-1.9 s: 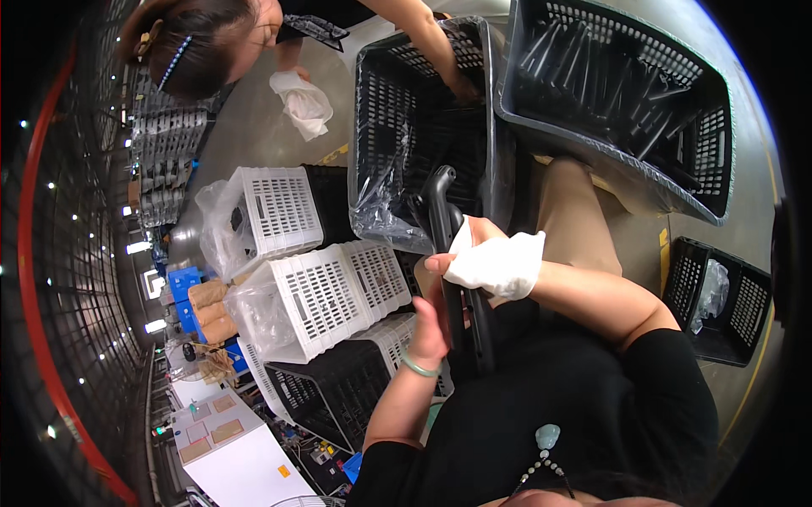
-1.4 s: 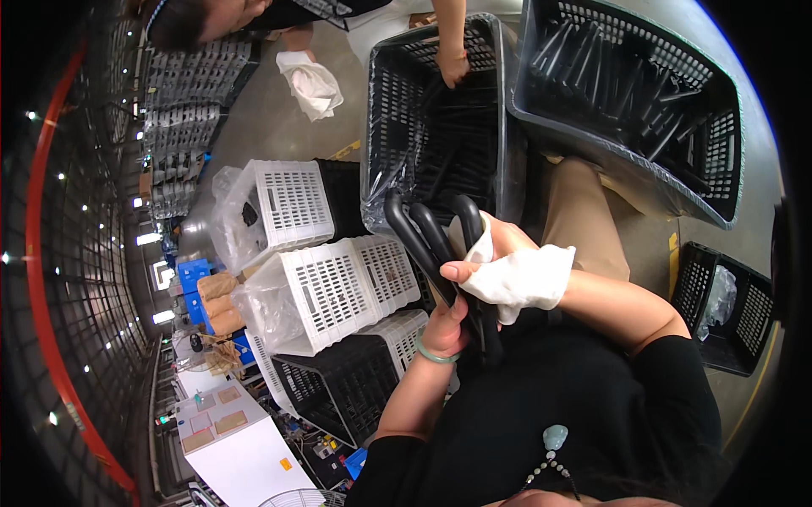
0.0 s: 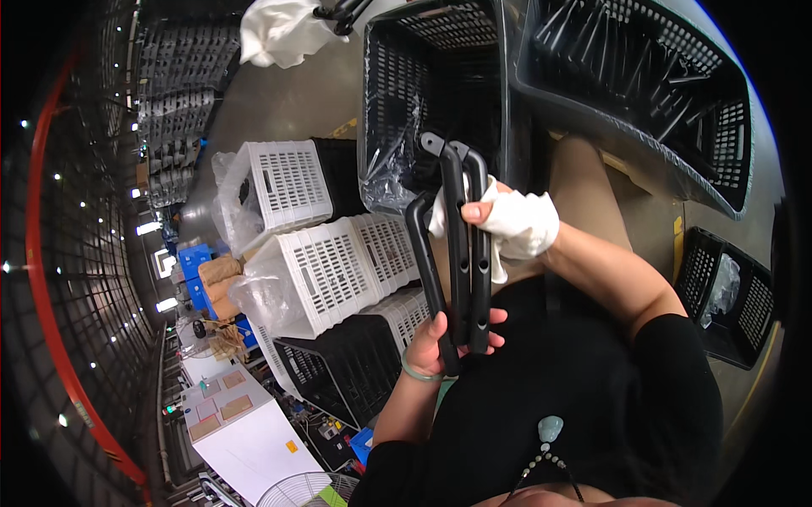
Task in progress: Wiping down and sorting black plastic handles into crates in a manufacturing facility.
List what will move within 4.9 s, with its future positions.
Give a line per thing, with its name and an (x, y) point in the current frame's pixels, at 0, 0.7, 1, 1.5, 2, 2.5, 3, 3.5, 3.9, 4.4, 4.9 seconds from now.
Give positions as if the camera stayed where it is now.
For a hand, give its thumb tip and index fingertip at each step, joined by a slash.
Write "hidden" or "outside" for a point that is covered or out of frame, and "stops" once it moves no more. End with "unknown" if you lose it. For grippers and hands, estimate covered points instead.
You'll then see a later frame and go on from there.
white wiping cloth: (514, 224) (501, 189) (507, 210) (519, 220) (532, 218) (542, 211) (600, 167) (521, 145) (549, 116) (501, 103) (474, 181)
black plastic handle: (430, 279) (443, 255) (393, 248) (422, 257) (438, 251) (459, 249) (456, 223) (442, 216) (422, 214) (402, 213) (407, 215)
pair of black plastic handles: (468, 247) (467, 235) (439, 228) (471, 222) (490, 218) (500, 213) (505, 187) (484, 236) (485, 191) (450, 180) (439, 190)
left hand: (434, 315)/(486, 300) (455, 317)/(493, 280) (451, 283)/(450, 263) (471, 293)/(476, 278) (489, 294)/(492, 270) (502, 300)/(496, 249) (499, 274)/(485, 222) (480, 252)/(492, 214) (477, 276)/(486, 238) (461, 258)/(445, 255) (462, 266)/(447, 277)
right hand: (473, 216)/(446, 219) (488, 194)/(440, 200) (496, 194)/(480, 204) (487, 236)/(446, 225) (503, 221)/(469, 221) (514, 213)/(481, 215) (579, 130)/(567, 147) (492, 195)/(485, 193) (569, 94)/(557, 98) (533, 115)/(499, 104) (476, 183)/(457, 168)

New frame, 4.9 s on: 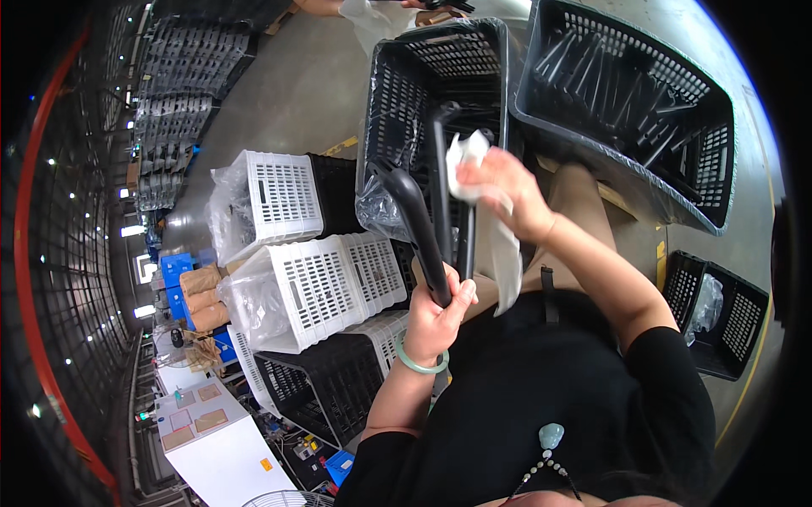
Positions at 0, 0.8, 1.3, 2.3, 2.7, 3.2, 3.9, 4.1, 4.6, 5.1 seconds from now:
white wiping cloth: (485, 203) (555, 162) (553, 151) (468, 139) (431, 240) (476, 280) (574, 227) (547, 274) (687, 188) (665, 159)
black plastic handle: (420, 232) (372, 246) (361, 259) (393, 258) (374, 266) (368, 189) (430, 189) (456, 149) (500, 186) (489, 193)
pair of black plastic handles: (453, 209) (421, 200) (408, 197) (468, 218) (453, 182) (461, 237) (489, 216) (516, 191) hidden hidden
left hand: (472, 284)/(457, 294) (445, 275)/(429, 287) (441, 283)/(424, 296) (449, 273)/(445, 249) (432, 267)/(433, 252) (415, 214)/(421, 195) (453, 173)/(443, 161) (500, 151)/(497, 146) (484, 198)/(517, 203) (488, 245)/(492, 231)
right hand: (486, 205)/(469, 189) (619, 142)/(583, 115) (542, 144)/(529, 124) (472, 107)/(455, 93) (426, 223)/(414, 211) (476, 276)/(456, 274) (571, 252)/(543, 207) (534, 273)/(526, 263) (699, 137)/(688, 143) (705, 121)/(660, 90)

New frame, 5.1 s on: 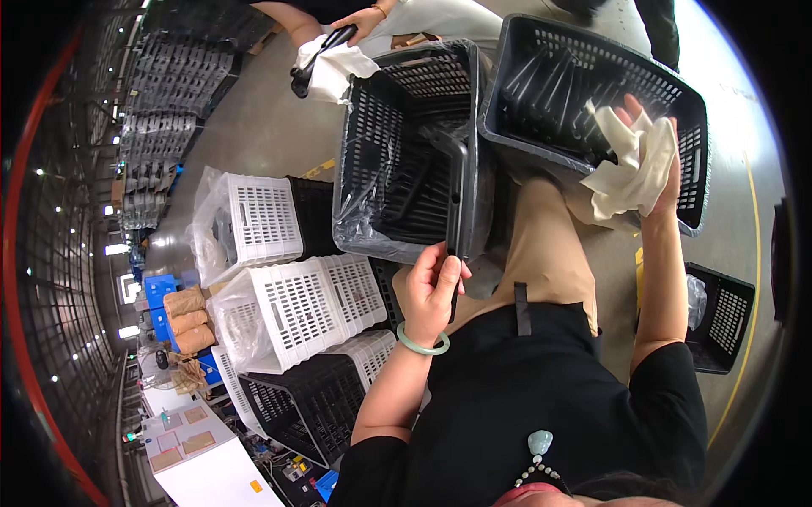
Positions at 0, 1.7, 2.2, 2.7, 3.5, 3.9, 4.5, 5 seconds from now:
white wiping cloth: (631, 165) (530, 187) (426, 250) (465, 174) (454, 170) (423, 220) (456, 257) (463, 280)
black plastic handle: (455, 209) (418, 219) (428, 195) (454, 235) (423, 218) (468, 245) hidden hidden
left hand: (455, 259)/(460, 246) (428, 281)/(414, 269) (454, 278)/(428, 253) (454, 277)/(476, 289) (441, 288)/(459, 286) (473, 270)/(475, 269) (420, 258)/(444, 283) (420, 269)/(443, 285)
right hand: (671, 123)/(624, 97) (484, 184)/(488, 172) (412, 253)/(407, 242) (430, 158)/(431, 153) (440, 139)/(434, 126) (396, 181)/(395, 185) (436, 257)/(439, 265) (454, 290)/(443, 287)

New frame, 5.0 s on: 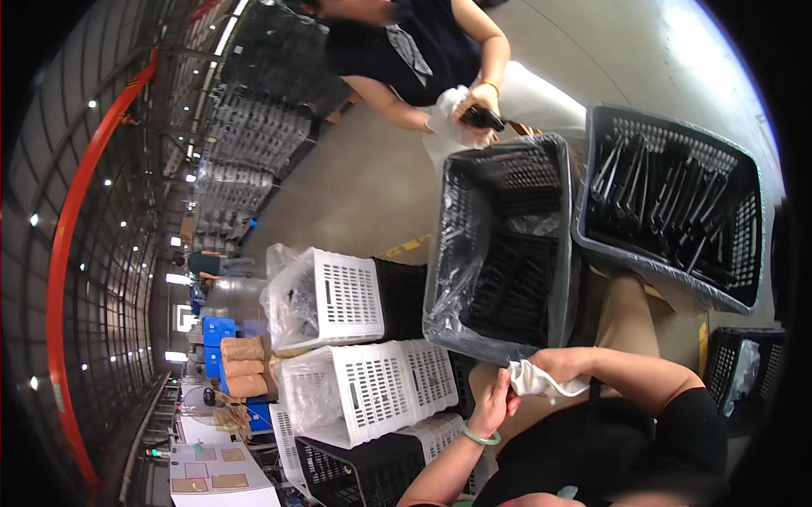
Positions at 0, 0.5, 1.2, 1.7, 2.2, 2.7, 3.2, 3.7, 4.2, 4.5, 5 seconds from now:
white wiping cloth: (539, 382) (544, 381) (530, 406) (534, 393) (553, 373) (558, 382) (579, 381) (550, 376) (609, 346) (573, 332) (669, 315)
black plastic handle: hidden (551, 391) (494, 400) (523, 404) (534, 396) (547, 380) (558, 364) (514, 340) (461, 312) (504, 322) (685, 239)
left hand: (501, 371)/(520, 385) (518, 386)/(512, 389) (470, 391)/(479, 404) (501, 384)/(501, 395) (520, 365)/(514, 376) (522, 349)/(512, 357) (539, 340)/(532, 345) (533, 345)/(521, 359) (367, 286)/(378, 310) (434, 271)/(435, 293) (519, 281)/(521, 286)
right hand: (531, 392)/(520, 387) (533, 380)/(516, 384) (509, 415)/(506, 407) (509, 387)/(499, 385) (527, 368)/(519, 361) (531, 380)/(530, 369) (571, 384)/(568, 383) (540, 377)/(542, 373) (609, 339)/(602, 330) (569, 353)/(568, 355) (691, 281)/(679, 287)

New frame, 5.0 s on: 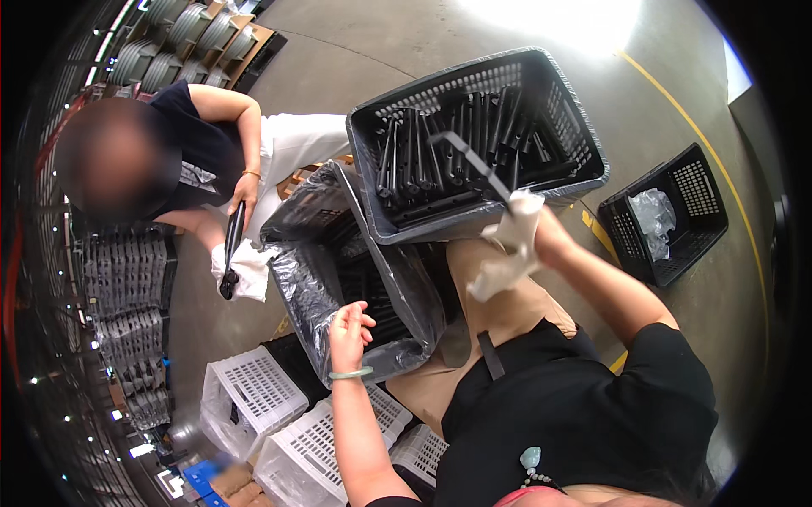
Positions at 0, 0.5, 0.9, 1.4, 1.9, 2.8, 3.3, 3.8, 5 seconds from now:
white wiping cloth: (510, 241) (473, 227) (387, 364) (388, 376) (395, 369) (416, 351) (401, 365) (470, 323) (487, 293)
left hand: (353, 305)/(363, 305) (407, 355)/(395, 336) (377, 374)/(375, 360) (370, 385)/(371, 372) (377, 375)/(377, 361) (428, 363)/(429, 350) (382, 414)/(385, 406) (404, 363)/(413, 360) (428, 289)/(416, 292)
right hand: (512, 199)/(506, 212) (471, 239)/(457, 228) (443, 162)/(441, 153) (535, 153)/(531, 146) (521, 182)/(516, 179) (451, 330)/(418, 297) (417, 323)/(401, 331) (465, 327)/(448, 320) (473, 312)/(468, 280)

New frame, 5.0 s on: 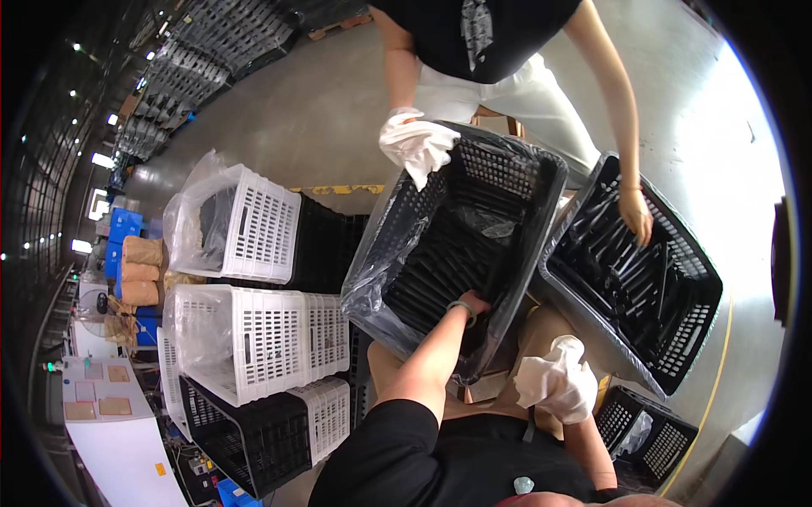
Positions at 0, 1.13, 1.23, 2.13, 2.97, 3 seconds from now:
white wiping cloth: (556, 380) (569, 366) (559, 354) (539, 252) (508, 367) (510, 373)
bunch of black plastic handles: hidden (461, 276) (438, 302) (471, 392) stops
left hand: (489, 308)/(474, 297) (462, 297)/(469, 300) (443, 325)/(458, 318) (459, 428)/(476, 423) (438, 377)/(462, 364) (443, 381)/(471, 368)
right hand: (533, 381)/(555, 357) (549, 360)/(566, 350) (539, 350)/(551, 340) (546, 225)/(547, 235) (480, 365)/(484, 363) (471, 380)/(473, 370)

